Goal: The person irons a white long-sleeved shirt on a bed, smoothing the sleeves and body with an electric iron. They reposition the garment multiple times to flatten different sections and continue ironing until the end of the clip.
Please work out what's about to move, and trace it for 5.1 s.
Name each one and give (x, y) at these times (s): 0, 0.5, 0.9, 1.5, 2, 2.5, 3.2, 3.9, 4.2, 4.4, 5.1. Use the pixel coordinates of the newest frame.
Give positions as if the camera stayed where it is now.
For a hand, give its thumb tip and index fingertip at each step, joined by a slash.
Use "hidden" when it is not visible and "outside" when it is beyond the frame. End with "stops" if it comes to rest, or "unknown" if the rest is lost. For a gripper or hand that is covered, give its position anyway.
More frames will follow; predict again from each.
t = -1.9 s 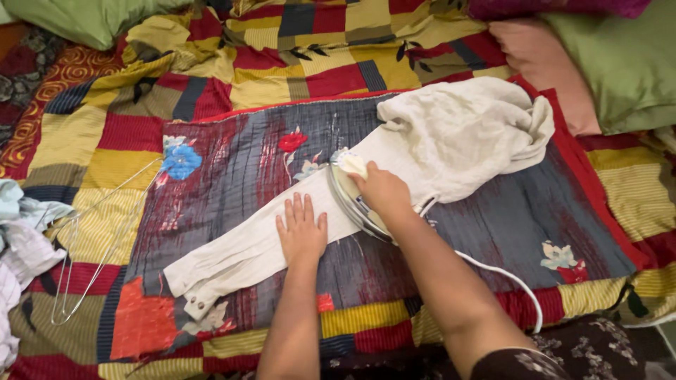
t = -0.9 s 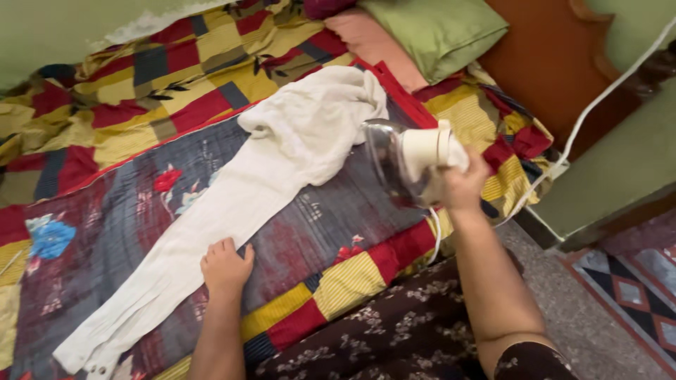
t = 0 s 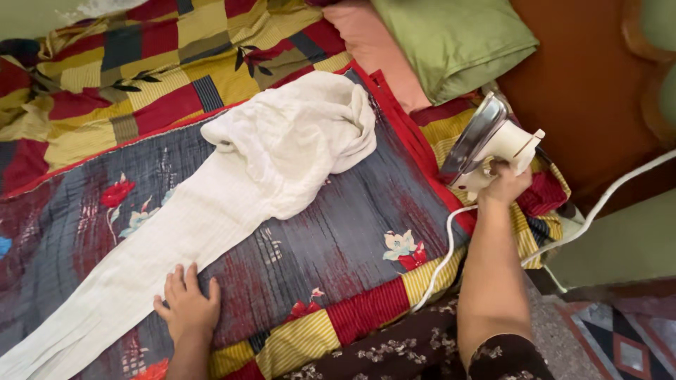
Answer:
cream electric iron: (488, 148) (473, 137) (505, 141) (485, 141) (483, 139) (481, 136) (478, 133) (467, 130) stops
left hand: (212, 283)/(190, 267) (211, 283)/(188, 268) (211, 284)/(189, 267) (212, 281)/(190, 264) (212, 281)/(190, 265) (212, 281)/(189, 265) (213, 280)/(189, 265) (209, 280)/(185, 265) (207, 280)/(184, 265) (205, 278)/(187, 270) (111, 338)/(98, 331)
right hand: (500, 162)/(510, 147) (484, 152)/(496, 144) (505, 159)/(520, 145) (480, 168)/(490, 157) (482, 159)/(491, 151) (473, 157)/(499, 143) (478, 157)/(508, 147) (507, 167)/(536, 159) (417, 205)/(443, 188) (321, 259)/(330, 242) (318, 264)/(325, 245)

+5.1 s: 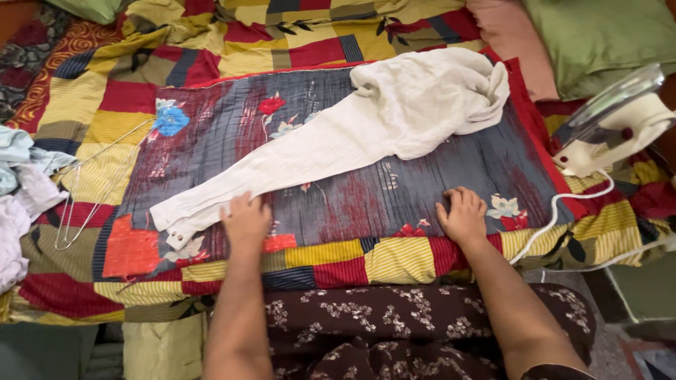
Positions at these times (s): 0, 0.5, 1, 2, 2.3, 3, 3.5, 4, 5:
cream electric iron: (609, 125) (572, 103) (571, 111) (553, 157) (522, 165) (558, 155) (556, 152) stops
white long-sleeved shirt: (401, 114) (401, 114) (401, 114) (401, 114) (401, 114) (401, 114) (401, 114) (401, 114) (388, 101)
left hand: (265, 208)/(256, 200) (317, 201)/(303, 182) (345, 200)/(340, 179) (339, 199)/(334, 178) (339, 199)/(335, 178) (340, 199)/(335, 178) (340, 198)/(335, 177) (341, 196)/(335, 176) (245, 170)/(247, 161)
right hand: (436, 207)/(447, 193) (573, 125)/(610, 120) (584, 108)/(593, 112) (588, 154)/(596, 154) (543, 154)/(546, 148) (572, 169)/(587, 152) (561, 163)/(592, 148) (644, 180)/outside (418, 206)/(426, 195)

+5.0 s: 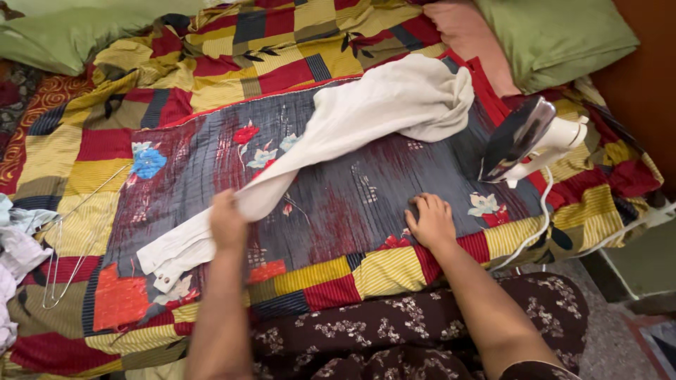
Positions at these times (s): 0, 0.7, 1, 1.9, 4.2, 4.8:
white long-sleeved shirt: (364, 114) (330, 152) (336, 154) (353, 177) (274, 124) (263, 124)
left hand: (232, 201)/(233, 192) (267, 152)/(260, 143) (274, 136)/(262, 127) (401, 242)/(402, 217) unknown
right hand: (407, 214)/(413, 202) (408, 216)/(411, 205) (410, 215)/(411, 204) (390, 224)/(407, 193) (349, 151)/(368, 132) (403, 82)/(401, 72)

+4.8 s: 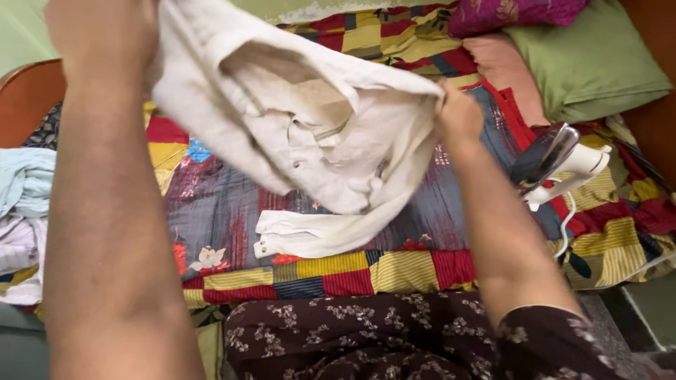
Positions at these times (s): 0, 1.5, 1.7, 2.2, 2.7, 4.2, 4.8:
white long-sleeved shirt: (312, 121) (337, 33) (339, 90) (345, 156) (350, 156) (339, 175) (342, 185)
left hand: outside/(144, 4) (134, 45)/(120, 31) (150, 109)/(129, 82) (258, 237)/(257, 228) (282, 223)/(290, 212) (239, 177)/(222, 172) (182, 170)/(182, 174)
right hand: (442, 98)/(442, 88) outside (505, 52)/(490, 45) (467, 194)/(462, 184) (458, 203)/(477, 187) (416, 207)/(427, 188) (415, 207)/(425, 189)

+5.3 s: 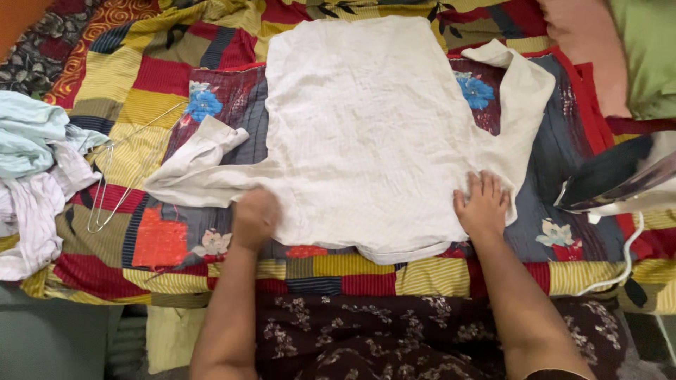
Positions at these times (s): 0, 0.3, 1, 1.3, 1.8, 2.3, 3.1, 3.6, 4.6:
cream electric iron: (623, 179) (623, 179) (623, 179) (623, 179) (637, 169) (593, 166) (344, 160) (295, 145) (263, 164)
left hand: (277, 206)/(271, 199) (299, 239)/(302, 230) (292, 240)/(296, 233) (316, 229)/(314, 223) (460, 255)/(456, 244) (461, 259)/(472, 239) (261, 187)/(251, 174) (274, 188)/(259, 175) (246, 175)/(246, 178)
right hand: (457, 193)/(473, 173) (465, 229)/(472, 201) (518, 214)/(508, 208) (593, 220)/(613, 214) (658, 188)/(661, 180) (608, 183)/(612, 183) (356, 149)/(381, 143) (308, 133)/(324, 134) (275, 157)/(294, 151)

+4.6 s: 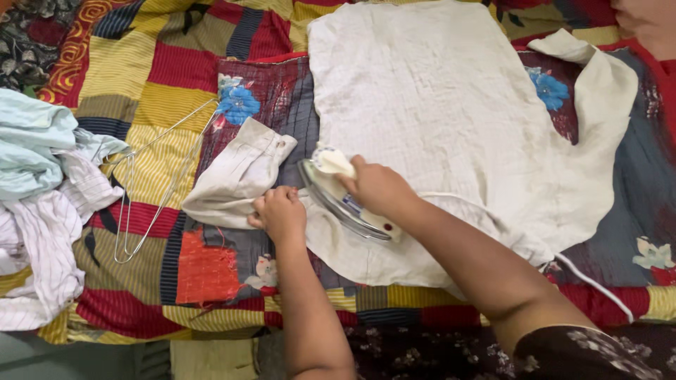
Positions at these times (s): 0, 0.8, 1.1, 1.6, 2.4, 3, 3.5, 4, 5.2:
cream electric iron: (346, 196) (431, 185) (401, 147) (477, 187) (427, 129) (497, 173) (457, 120) (541, 169) (515, 143)
left hand: (292, 190)/(291, 193) (379, 189)/(367, 165) (381, 191)/(362, 170) (390, 194)/(361, 170) (401, 171)/(386, 147) (430, 162)/(418, 139) (434, 163)/(422, 139) (440, 160)/(425, 135) (471, 163)/(459, 137)
right hand: (340, 177)/(356, 167) (435, 165)/(452, 160) (400, 122)/(417, 122) (474, 164)/(493, 159) (428, 103)/(441, 102) (500, 147)/(518, 146) (461, 94)/(476, 95) (546, 144)/(564, 143) (526, 112)/(542, 112)

